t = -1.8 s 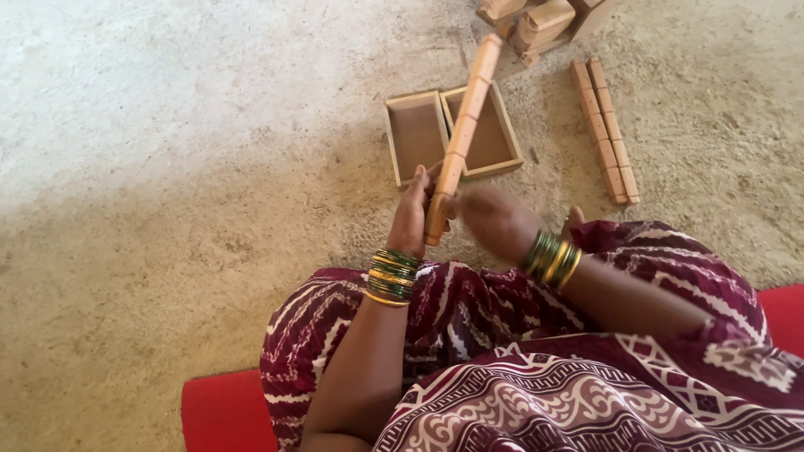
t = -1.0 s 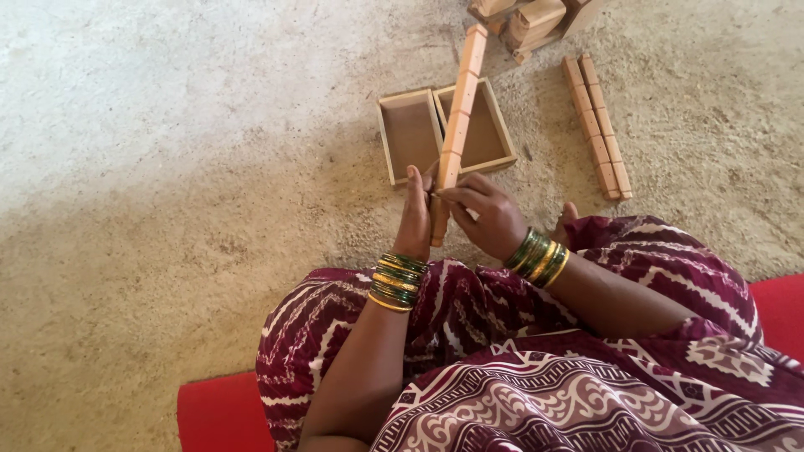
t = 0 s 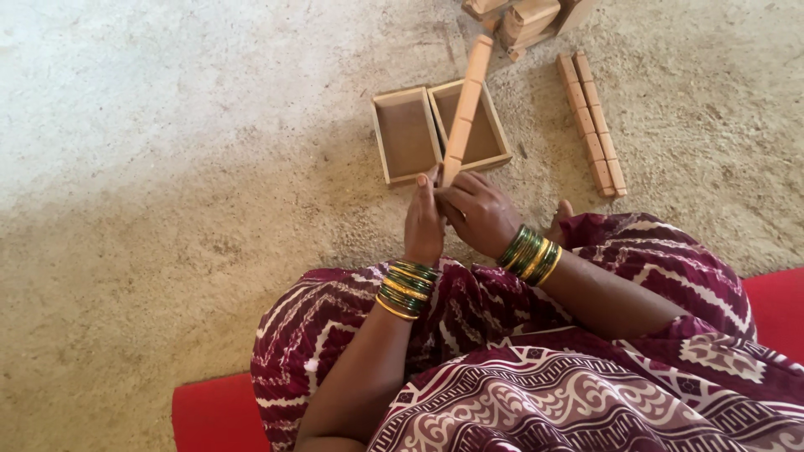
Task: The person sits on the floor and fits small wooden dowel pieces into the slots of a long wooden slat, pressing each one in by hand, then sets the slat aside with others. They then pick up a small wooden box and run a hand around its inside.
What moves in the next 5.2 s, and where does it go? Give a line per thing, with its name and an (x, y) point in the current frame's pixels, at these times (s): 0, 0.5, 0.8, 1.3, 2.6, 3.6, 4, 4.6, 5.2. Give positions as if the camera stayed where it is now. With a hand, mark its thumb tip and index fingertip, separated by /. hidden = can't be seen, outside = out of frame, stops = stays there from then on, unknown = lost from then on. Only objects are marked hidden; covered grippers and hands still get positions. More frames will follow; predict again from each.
long notched wooden slat: (461, 128) (451, 122) (473, 112) (475, 115) (512, 149) (510, 126) (624, 120) stops
small piece of sandpaper: (441, 193) (439, 196) (463, 154) (472, 152) hidden hidden hidden hidden hidden
left hand: (417, 176)/(440, 164) (410, 175)/(433, 161) (439, 186)/(446, 162) (440, 188)/(445, 164) (467, 204)/(470, 184) (464, 201)/(470, 189) (457, 201)/(466, 192) (464, 210)/(470, 199) (471, 213)/(477, 200)
right hand: (442, 203)/(440, 195) (448, 202)/(444, 197) (475, 160)/(472, 156) (488, 146)/(486, 145) (555, 114)/(552, 85) (500, 149)/(502, 148) (610, 131)/(629, 121) (621, 132)/(624, 124) (512, 136)/(505, 135)

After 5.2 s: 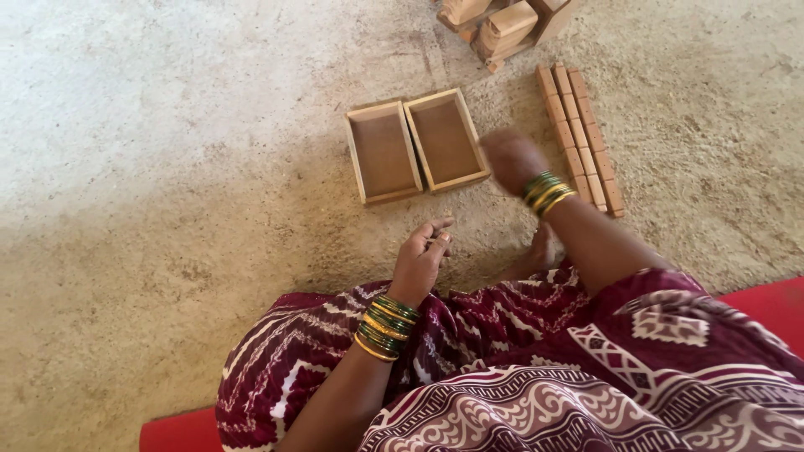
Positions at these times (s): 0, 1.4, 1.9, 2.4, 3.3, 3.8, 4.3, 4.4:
shallow wooden box: (446, 139) (432, 204) (469, 161) (424, 167) (385, 177) (426, 176) (439, 182) (440, 183)
left hand: (447, 235)/(454, 220) (415, 239)/(420, 228) (475, 190)/(465, 191) (422, 218)/(405, 193) (377, 221)/(368, 199) (402, 222)/(397, 192) (404, 232)/(405, 199) (403, 233)/(406, 201)
right hand: (490, 150)/(483, 149) (632, 224)/(627, 229) (787, 277)/(795, 266) (695, 330)/(700, 323) (501, 278)/(483, 270) (431, 253)/(416, 250) (440, 230)/(415, 219) (434, 213)/(416, 207)

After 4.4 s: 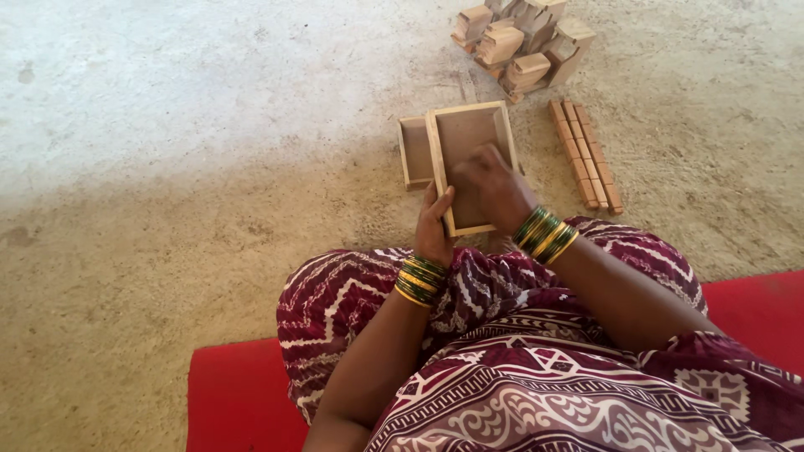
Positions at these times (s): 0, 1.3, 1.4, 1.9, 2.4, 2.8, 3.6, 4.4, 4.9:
right hand: (472, 178)/(460, 172) (473, 196)/(470, 184) (459, 211)/(441, 184) (456, 184)/(448, 151) (467, 205)/(455, 171) (451, 211)/(443, 181) (469, 185)/(480, 143) (471, 190)/(475, 183) (473, 199)/(471, 168)

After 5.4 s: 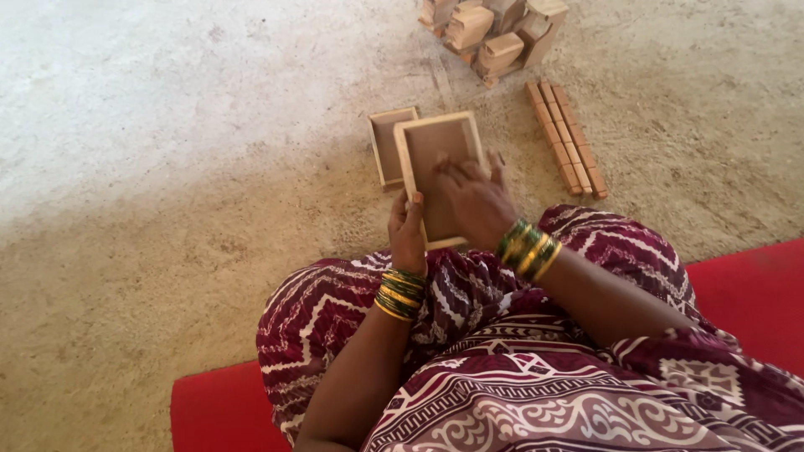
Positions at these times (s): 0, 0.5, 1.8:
small piece of sandpaper: (442, 162) hidden (419, 149)
right hand: (451, 214)/(436, 163) (422, 197)/(418, 165) (438, 185)/(426, 152)

